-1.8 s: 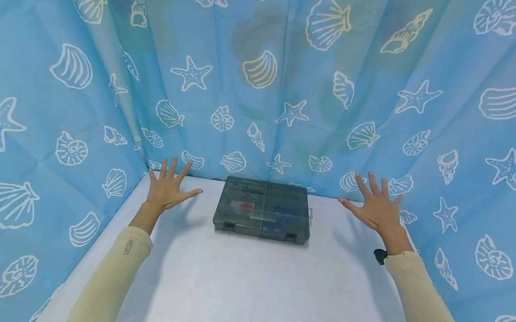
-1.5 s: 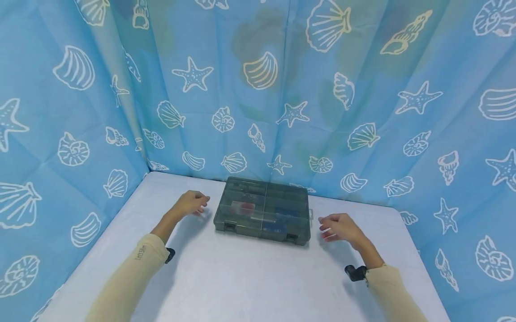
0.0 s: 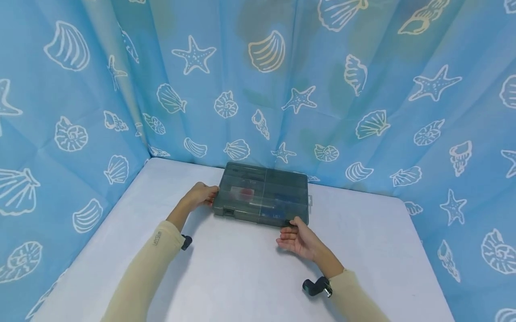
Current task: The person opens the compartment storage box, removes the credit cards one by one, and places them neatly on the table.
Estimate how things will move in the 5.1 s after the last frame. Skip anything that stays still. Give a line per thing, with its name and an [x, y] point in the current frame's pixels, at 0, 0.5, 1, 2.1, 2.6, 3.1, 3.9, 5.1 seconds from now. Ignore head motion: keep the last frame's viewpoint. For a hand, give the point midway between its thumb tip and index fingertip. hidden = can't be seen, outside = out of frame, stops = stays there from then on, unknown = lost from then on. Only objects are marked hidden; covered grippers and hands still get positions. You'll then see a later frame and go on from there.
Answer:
translucent gray compartment storage box: [262, 195] [261, 195] [262, 194] [263, 196] [262, 196] [261, 196] [265, 180] [265, 179]
left hand: [222, 189] [221, 188] [221, 188] [222, 190] [222, 190] [223, 184] [229, 137] [218, 184]
right hand: [289, 224] [287, 220] [283, 224] [228, 216] [295, 203] [309, 203] [325, 145] [284, 193]

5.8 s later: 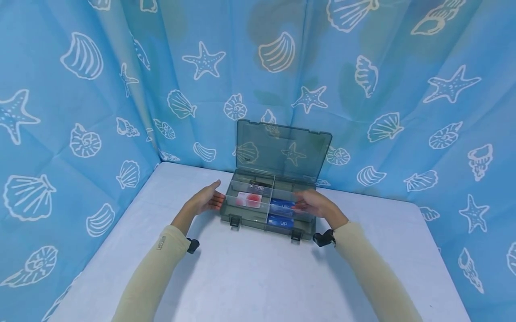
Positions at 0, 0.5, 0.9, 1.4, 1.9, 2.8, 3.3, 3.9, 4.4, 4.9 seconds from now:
blue VIP card: [282, 206] [282, 201] [290, 194] [330, 190] [332, 202] stops
right hand: [298, 196] [293, 196] [304, 189] [344, 187] [347, 197] [349, 198] [320, 194] [294, 212] stops

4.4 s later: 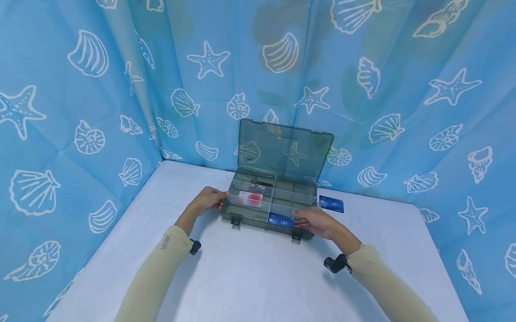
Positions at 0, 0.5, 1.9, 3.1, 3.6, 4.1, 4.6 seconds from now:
blue VIP card: [281, 221] [280, 217] [338, 207] [333, 221] stops
right hand: [296, 212] [295, 212] [353, 205] [349, 218] [349, 217] [350, 201] [349, 202]

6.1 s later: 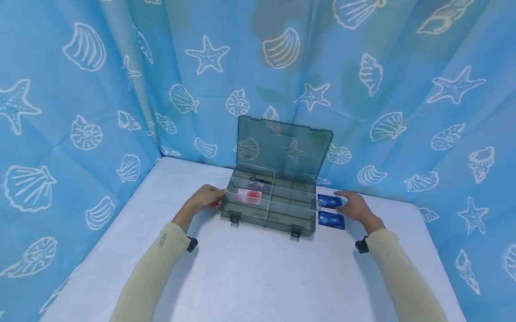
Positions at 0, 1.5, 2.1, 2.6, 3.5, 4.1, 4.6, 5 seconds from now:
red and white card: [249, 196] [249, 196] [244, 195] [241, 196] [257, 178] [331, 204] [333, 233] [331, 236]
right hand: [337, 199] [259, 187] [256, 184] [255, 184] [273, 174] [346, 198] [349, 227] [346, 231]

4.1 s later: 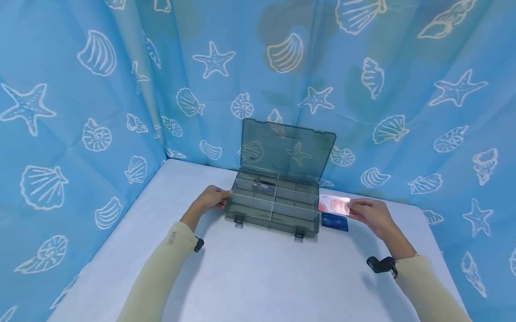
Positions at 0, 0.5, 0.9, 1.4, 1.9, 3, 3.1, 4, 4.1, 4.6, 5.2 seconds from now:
red and white card: [335, 205] [337, 235] [335, 237] [335, 238] stops
black VIP card: [264, 186] [264, 186] [264, 186] [264, 186] [264, 186] [264, 186] [264, 186] [264, 186] [264, 186] [258, 185] [253, 184]
right hand: [349, 200] [352, 229] [349, 233] [352, 234] [352, 236] [357, 233] [357, 229] [273, 177] [267, 177] [249, 180] [263, 171]

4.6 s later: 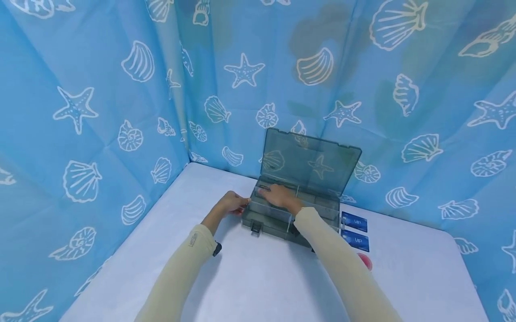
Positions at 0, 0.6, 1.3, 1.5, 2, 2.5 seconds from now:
black VIP card: [277, 194] [271, 193] [269, 188] [272, 185] [336, 213] [359, 277]
right hand: [268, 188] [282, 180] [280, 186] [286, 183] [351, 212] [376, 273]

